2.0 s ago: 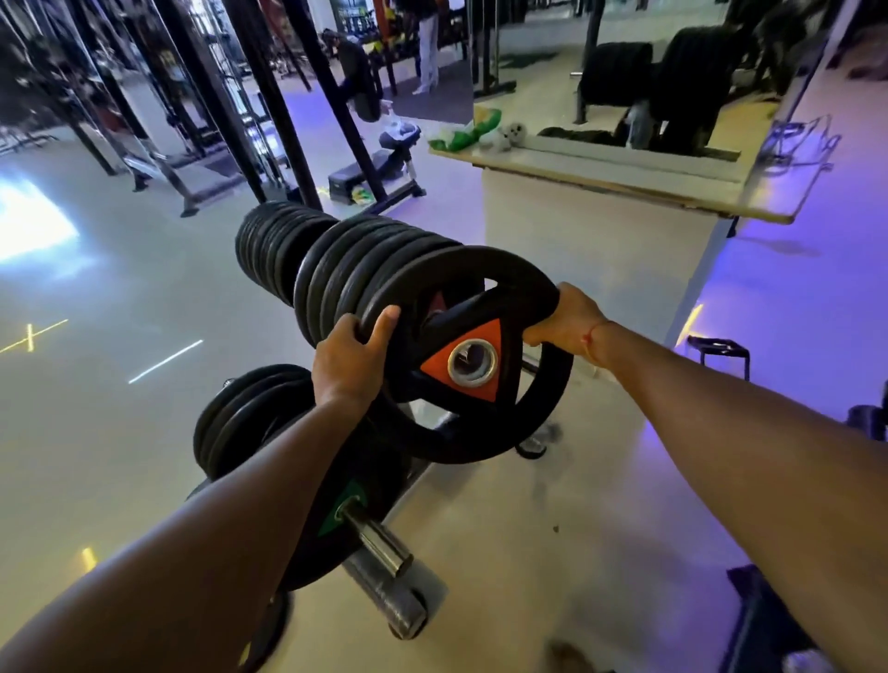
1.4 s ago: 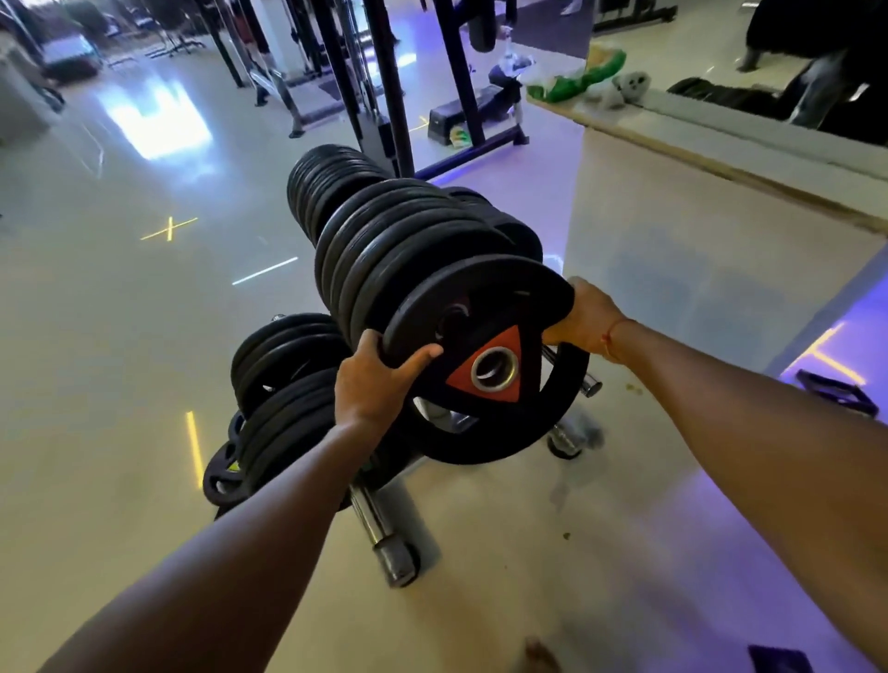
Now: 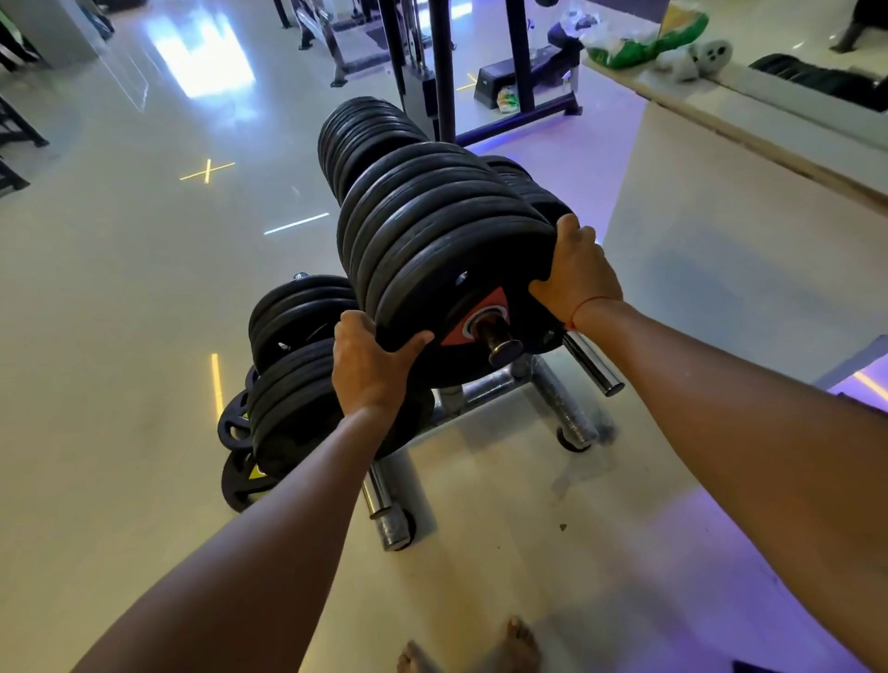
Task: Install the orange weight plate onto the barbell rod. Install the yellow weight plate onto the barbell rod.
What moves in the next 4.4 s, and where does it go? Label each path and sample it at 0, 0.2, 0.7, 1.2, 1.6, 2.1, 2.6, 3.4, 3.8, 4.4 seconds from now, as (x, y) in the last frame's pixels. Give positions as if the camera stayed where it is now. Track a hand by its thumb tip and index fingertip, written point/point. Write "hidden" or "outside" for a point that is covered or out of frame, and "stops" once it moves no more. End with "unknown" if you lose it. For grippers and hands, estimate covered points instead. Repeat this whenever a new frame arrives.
black weight plate with yellow center: (254, 377) (254, 377) (254, 377) (254, 377) (254, 377) (254, 377) (254, 377) (254, 377) (254, 377) (284, 367)
left hand: (428, 333)/(376, 327) (422, 352)/(373, 344) (279, 475)/(256, 468) outside (28, 386)/(26, 361) (99, 282)/(110, 261) (127, 244)/(155, 231) (240, 306)/(259, 307) (300, 342)/(312, 337) (311, 357)/(318, 347)
right hand: (536, 281)/(562, 234) (544, 313)/(575, 281) (334, 468)/(353, 435) (75, 498)/(86, 448) (86, 401)/(101, 366) (133, 303)/(161, 288) (134, 277)/(163, 283) (230, 322)/(239, 336) (264, 384)/(267, 399) (277, 382)/(274, 404)

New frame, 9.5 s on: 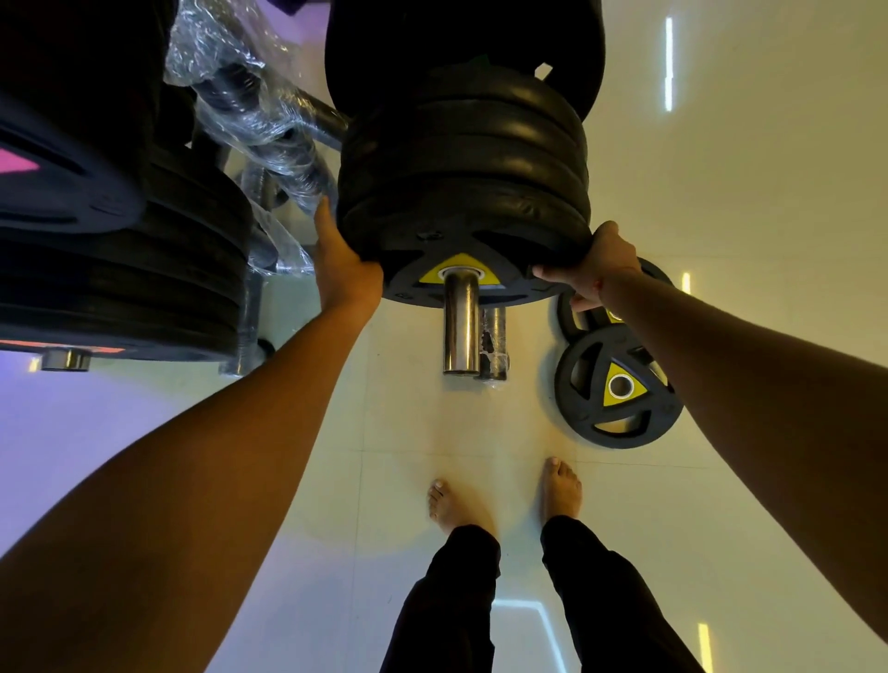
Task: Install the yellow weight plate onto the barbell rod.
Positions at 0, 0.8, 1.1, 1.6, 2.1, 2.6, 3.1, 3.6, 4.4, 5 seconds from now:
black weight plate with yellow center: (620, 386) (620, 386) (620, 386) (618, 386) (601, 407) (572, 405) (546, 412) (510, 428) (461, 380) (458, 369)
left hand: (383, 233)/(330, 200) (597, 349)/(593, 321) (603, 369)/(589, 361) (575, 363)/(557, 359) (561, 382)/(551, 381) (520, 384)/(509, 379) (475, 399)/(462, 398) (420, 431)/(415, 436) (372, 389)/(363, 386) (364, 371)/(360, 373)
right hand: (537, 272)/(585, 246) (629, 373)/(646, 358) (638, 395)/(652, 381) (659, 384)/(682, 384) (640, 398)/(647, 410) (617, 378)/(625, 374) (608, 378)/(617, 371) (594, 400)/(596, 363) (538, 354)/(552, 316) (537, 348)/(560, 306)

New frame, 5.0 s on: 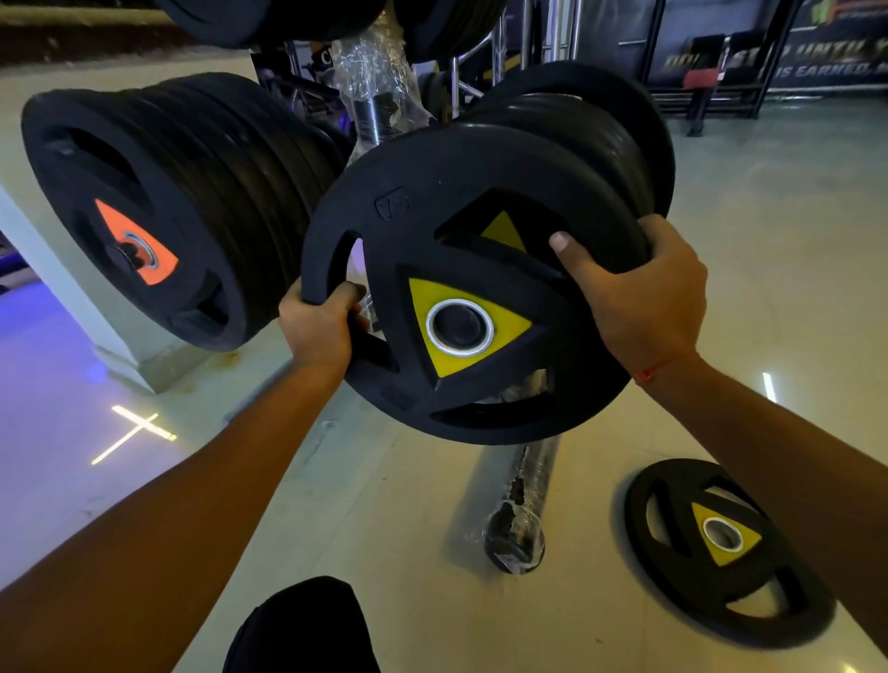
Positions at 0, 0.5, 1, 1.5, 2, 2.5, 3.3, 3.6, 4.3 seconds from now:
black weight plate with yellow center: (459, 325) (474, 298) (483, 285) stops
black weight plate with yellow center: (723, 537) (723, 537) (723, 537) (723, 537) (723, 537) (723, 537) (714, 540) (722, 549) outside
left hand: (353, 286)/(348, 290) (391, 268)/(362, 252) (401, 256)/(377, 246) (556, 446)/(549, 472) (753, 406)/(709, 431) (726, 456)/(690, 453) (646, 516)/(612, 510) (649, 511)/(627, 517) (849, 423)/(802, 424)
right hand: (562, 229)/(604, 231) (555, 205)/(642, 144) (570, 195)/(628, 152) (619, 354)/(661, 326) (797, 446)/(809, 438) (815, 511)/(826, 526) (773, 518)/(814, 549) (788, 530)/(818, 571) outside

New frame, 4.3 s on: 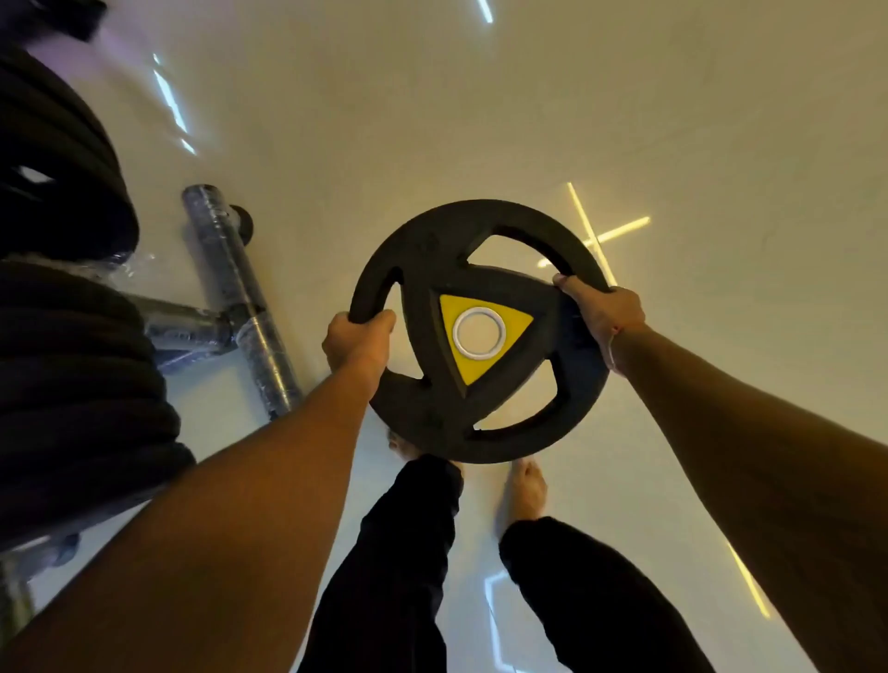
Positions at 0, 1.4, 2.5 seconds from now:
black weight plate with yellow center: (479, 333) outside outside
left hand: (391, 317)/(373, 322) outside outside
right hand: (555, 272)/(575, 296) outside outside/(74, 580)

